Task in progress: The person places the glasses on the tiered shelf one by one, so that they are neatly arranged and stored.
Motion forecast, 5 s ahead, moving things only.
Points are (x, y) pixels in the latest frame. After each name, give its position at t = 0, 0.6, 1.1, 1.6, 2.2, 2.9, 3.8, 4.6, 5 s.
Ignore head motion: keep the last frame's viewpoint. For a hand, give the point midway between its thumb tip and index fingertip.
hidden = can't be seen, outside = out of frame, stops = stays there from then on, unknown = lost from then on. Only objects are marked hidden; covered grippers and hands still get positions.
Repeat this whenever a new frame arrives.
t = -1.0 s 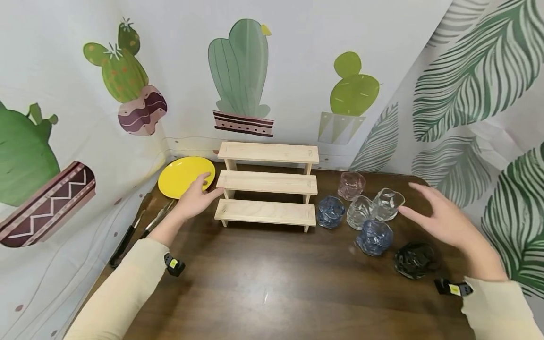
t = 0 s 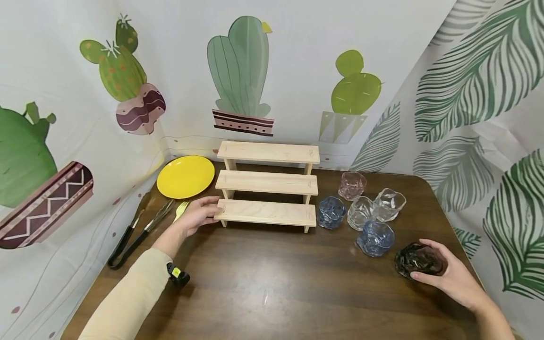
dark green glass: (417, 262) (418, 262) (419, 258) (426, 238) (401, 198) (329, 154) (265, 140) (251, 140) (251, 140)
right hand: (420, 256) (420, 261) (421, 258) (427, 237) (404, 195) (328, 151) (263, 135) (250, 133) (254, 128)

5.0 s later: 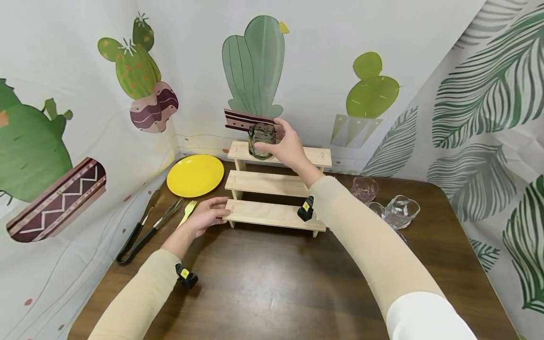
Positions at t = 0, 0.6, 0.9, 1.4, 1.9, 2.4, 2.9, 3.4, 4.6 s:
clear glass: (401, 212) (401, 212) (401, 212) (401, 212) (401, 212) (404, 211) (403, 211) (408, 207) (351, 154)
right hand: (266, 129) (320, 132) (362, 149) (410, 180) (413, 204) (408, 209) (406, 208) (413, 204) (353, 147)

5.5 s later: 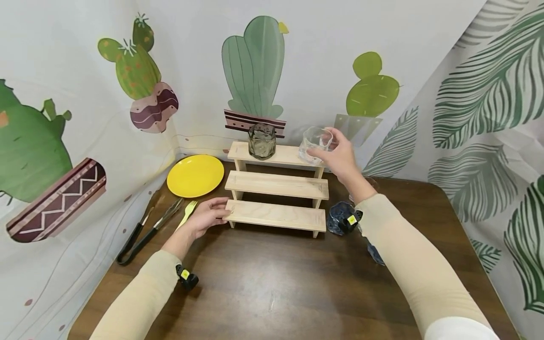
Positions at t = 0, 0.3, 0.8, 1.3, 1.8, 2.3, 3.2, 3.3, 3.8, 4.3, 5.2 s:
blue glass: (376, 253) (376, 253) (376, 253) (376, 253) (376, 253) (376, 253) (394, 247) (393, 247) (394, 244) (387, 224) (309, 192)
right hand: (317, 138) (313, 138) (316, 137) (341, 135) (391, 180) (397, 230) (391, 244) (390, 244) (394, 241) (385, 223) (310, 187)

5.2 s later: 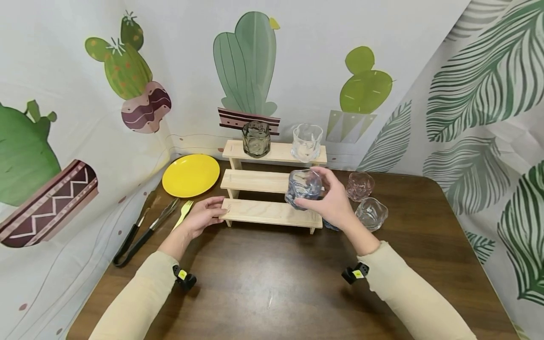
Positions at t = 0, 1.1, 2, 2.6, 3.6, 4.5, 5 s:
blue glass: (303, 189) (259, 175) stops
right hand: (305, 184) (258, 170) (256, 167) (273, 173) (362, 191) (373, 212) (376, 209)

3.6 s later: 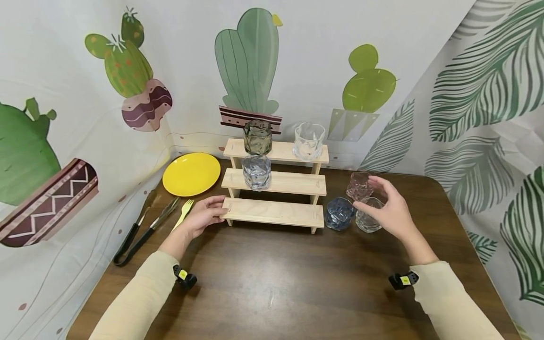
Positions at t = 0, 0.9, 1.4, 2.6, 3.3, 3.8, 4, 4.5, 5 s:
clear glass: (369, 216) (373, 214) (375, 211) (340, 179) (310, 180) (305, 179) stops
right hand: (364, 191) (375, 212) (378, 208) (343, 175) (310, 175) (307, 173) (307, 173) (320, 176) (337, 194)

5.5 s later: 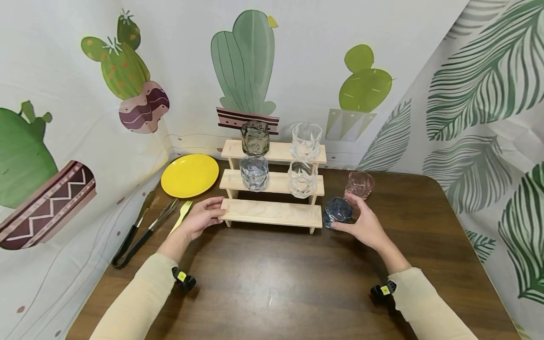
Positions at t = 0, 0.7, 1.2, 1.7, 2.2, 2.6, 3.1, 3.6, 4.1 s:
blue glass: (337, 213) (339, 213) (342, 213) (343, 214) (317, 221) (290, 220) (260, 210) (250, 208) (249, 208)
right hand: (340, 209) (340, 212) (344, 212) (345, 213) (318, 220) (289, 219) (261, 209) (252, 207) (251, 206)

